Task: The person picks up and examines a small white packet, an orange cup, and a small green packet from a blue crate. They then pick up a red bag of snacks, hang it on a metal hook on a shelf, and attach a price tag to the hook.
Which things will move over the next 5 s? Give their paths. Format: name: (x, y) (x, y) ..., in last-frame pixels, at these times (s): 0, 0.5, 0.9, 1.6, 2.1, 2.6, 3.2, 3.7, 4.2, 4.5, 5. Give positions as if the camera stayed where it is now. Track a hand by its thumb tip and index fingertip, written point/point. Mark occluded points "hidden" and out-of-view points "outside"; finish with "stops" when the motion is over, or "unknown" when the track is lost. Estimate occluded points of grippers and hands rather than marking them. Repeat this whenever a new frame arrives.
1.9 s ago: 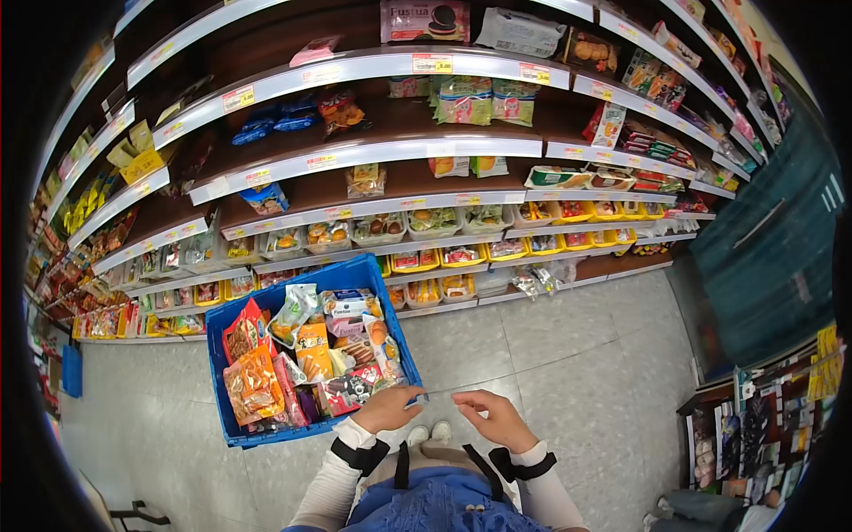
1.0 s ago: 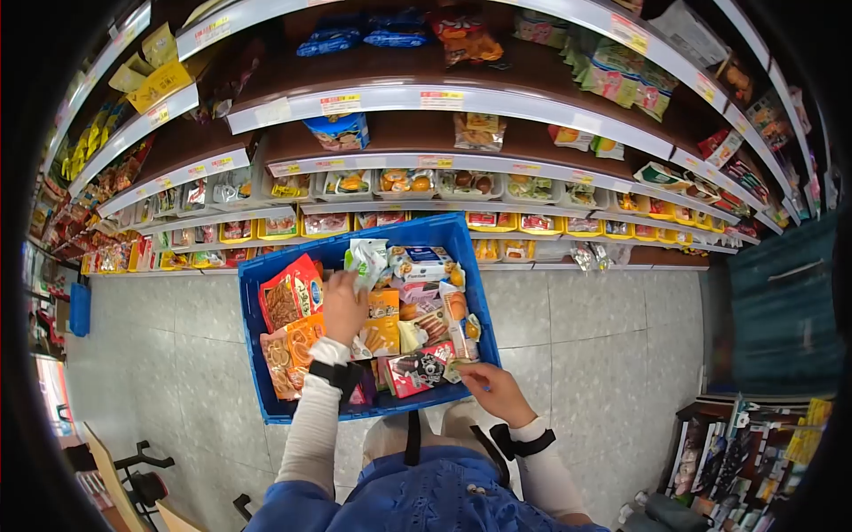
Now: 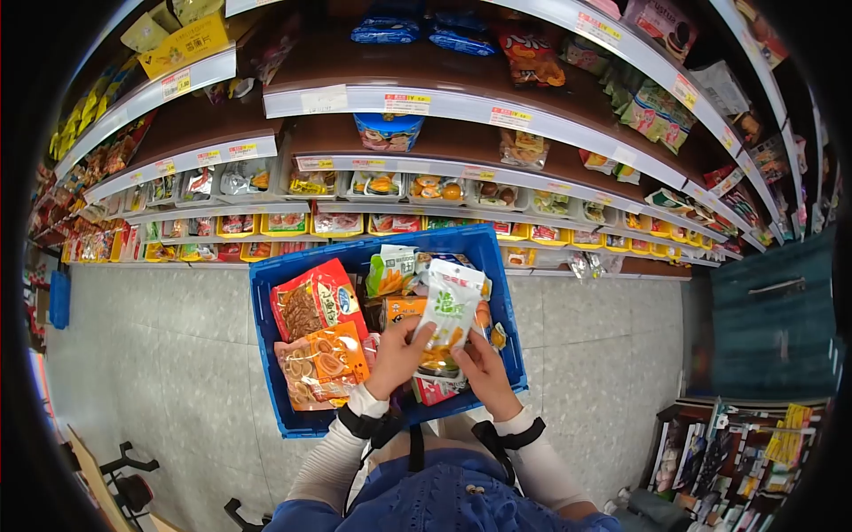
white snack pouch with green lettering: (449, 313) (468, 352) (466, 387) (444, 390) (401, 326) (392, 261) (379, 195) (379, 183) stops
left hand: (430, 327)/(431, 328) (463, 338)/(469, 337) (457, 370)/(459, 358) (426, 360)/(434, 354) (391, 354)/(396, 337) (383, 293)/(387, 275) (371, 211)/(374, 206) (367, 191)/(362, 187) (379, 239)/(386, 228) (384, 311)/(390, 299) (380, 305)/(383, 295)
right hand: (455, 352)/(456, 331) (480, 386)/(480, 360) (495, 408)/(483, 394) (474, 419)/(469, 401) (418, 368)/(420, 350) (411, 297)/(411, 281) (393, 206)/(396, 196) (390, 190)/(395, 173) (423, 272)/(420, 260) (431, 327)/(429, 319) (400, 336)/(395, 328)

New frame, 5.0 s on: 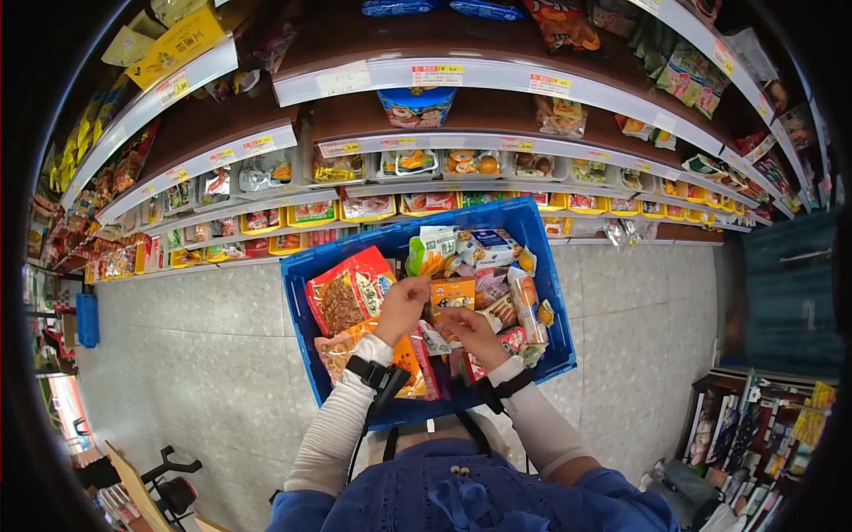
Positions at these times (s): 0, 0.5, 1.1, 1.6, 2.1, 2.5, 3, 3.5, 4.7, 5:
small blue and orange egg packet: hidden hidden (455, 260) (466, 310) (458, 318) (460, 323) (463, 333) (465, 304) (483, 162) (481, 165)
left hand: (425, 291)/(427, 280) (460, 265)/(448, 260) (449, 258)/(449, 259) (449, 299)/(454, 298) (446, 332)/(445, 316) (452, 336)/(451, 325) (452, 339)/(449, 327) (455, 305)/(452, 296) (474, 174)/(469, 163) (475, 180)/(473, 165)
right hand: (447, 323)/(442, 314) (479, 332)/(473, 324) (500, 322)/(495, 313) (483, 324)/(482, 301) (473, 336)/(472, 311) (474, 342)/(478, 318) (475, 345)/(476, 323) (476, 309)/(478, 299) (493, 163)/(491, 165) (490, 172)/(491, 170)

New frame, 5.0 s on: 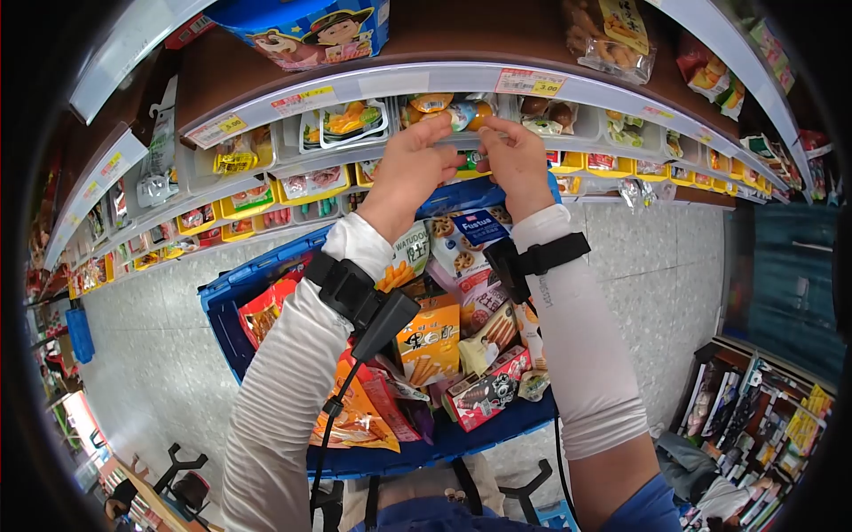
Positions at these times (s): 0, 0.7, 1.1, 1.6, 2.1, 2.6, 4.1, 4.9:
small pale green egg packet: (558, 336) (558, 336) (558, 336) (557, 339) (548, 342) (519, 408) (627, 330) (612, 255)
left hand: (453, 150)/(450, 121) (430, 360)/(438, 343) (475, 393)/(479, 380) (563, 333)/(550, 325) (538, 334)/(533, 333) (504, 413)/(502, 404) (620, 331)/(619, 327) (611, 259)/(607, 254)
right hand: (481, 132)/(483, 125) (509, 357)/(504, 344) (532, 383)/(533, 366) (565, 364)/(576, 347) (571, 365)/(577, 346) (549, 421)/(545, 397) (656, 328)/(644, 309) (633, 267)/(630, 261)

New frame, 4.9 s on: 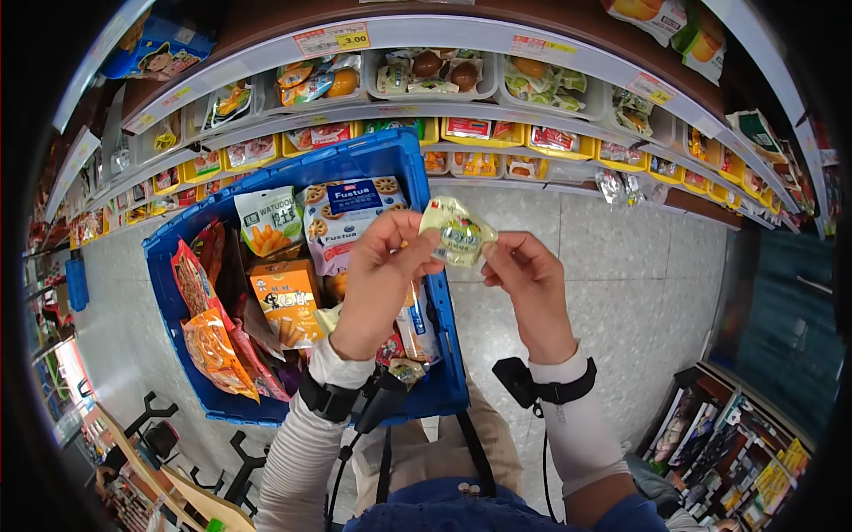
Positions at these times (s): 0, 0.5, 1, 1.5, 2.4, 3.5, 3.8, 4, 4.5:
small pale green egg packet: (457, 231) (441, 77) stops
small pale green egg packet: (406, 371) (406, 371) (406, 371) (406, 371) (405, 372) (413, 317) (419, 246) (420, 148) (404, 73)
left hand: (432, 233)/(431, 226) (431, 89)/(419, 77) (446, 94)/(424, 84) (397, 195)/(405, 174) (386, 385)/(390, 362) (376, 330)/(384, 304) (376, 253)/(387, 228) (375, 163)/(387, 135) (379, 111)/(379, 82)
right hand: (488, 250)/(489, 243) (476, 76)/(472, 80) (461, 82)/(469, 76) (468, 214)/(461, 192) (409, 376)/(406, 360) (434, 338)/(437, 308) (441, 270)/(440, 248) (446, 163)/(442, 148) (425, 71)/(418, 63)

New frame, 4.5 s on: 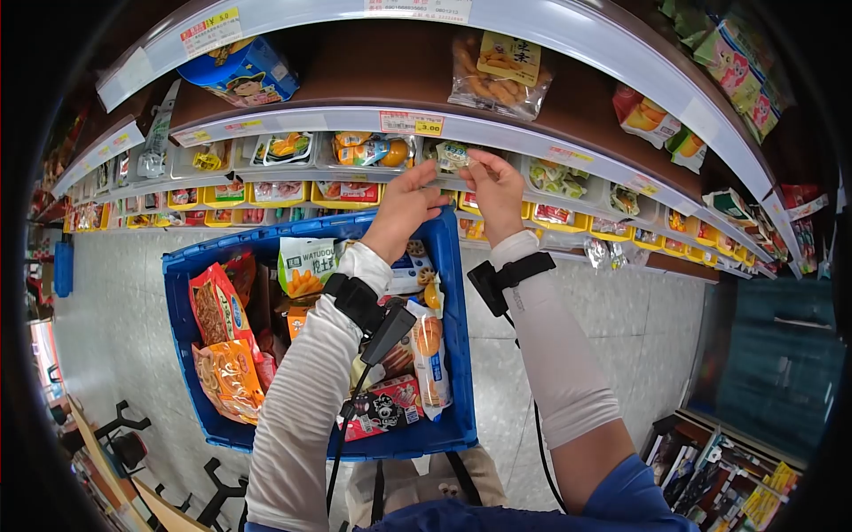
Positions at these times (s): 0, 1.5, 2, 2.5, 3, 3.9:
small bright green and white packet: (434, 294) (430, 296) (413, 365) (402, 447) (434, 444) (525, 359)
left hand: (437, 192)/(434, 164) (418, 297)/(410, 295) (389, 376)/(391, 375) (379, 435)/(375, 425) (410, 436)/(413, 423) (511, 351)/(512, 346)
right hand: (473, 161)/(467, 152) (433, 343)/(439, 316) (435, 376)/(434, 355) (428, 443)/(430, 447) (459, 451)/(459, 454) (543, 370)/(540, 371)

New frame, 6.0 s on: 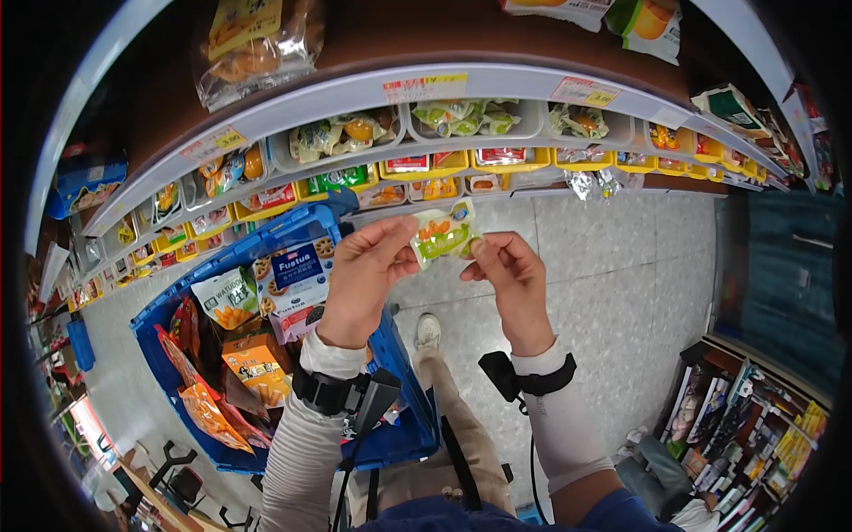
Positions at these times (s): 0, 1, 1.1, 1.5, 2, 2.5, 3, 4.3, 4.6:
small bright green and white packet: (443, 233) (372, 235) (364, 235) (368, 238) (394, 247) (399, 252) (401, 242) (442, 190) (462, 116)
small bright green and white packet: hidden hidden hidden (467, 104) (470, 138) (472, 169) (475, 129) (471, 119) hidden
right hand: (480, 247)/(475, 244) (443, 118)/(456, 90) (443, 109)/(457, 92) (462, 94)/(477, 86) (500, 150)/(499, 148) (504, 160)/(501, 162) (506, 126)/(503, 121) (481, 216)/(473, 210) (496, 128)/(488, 125)

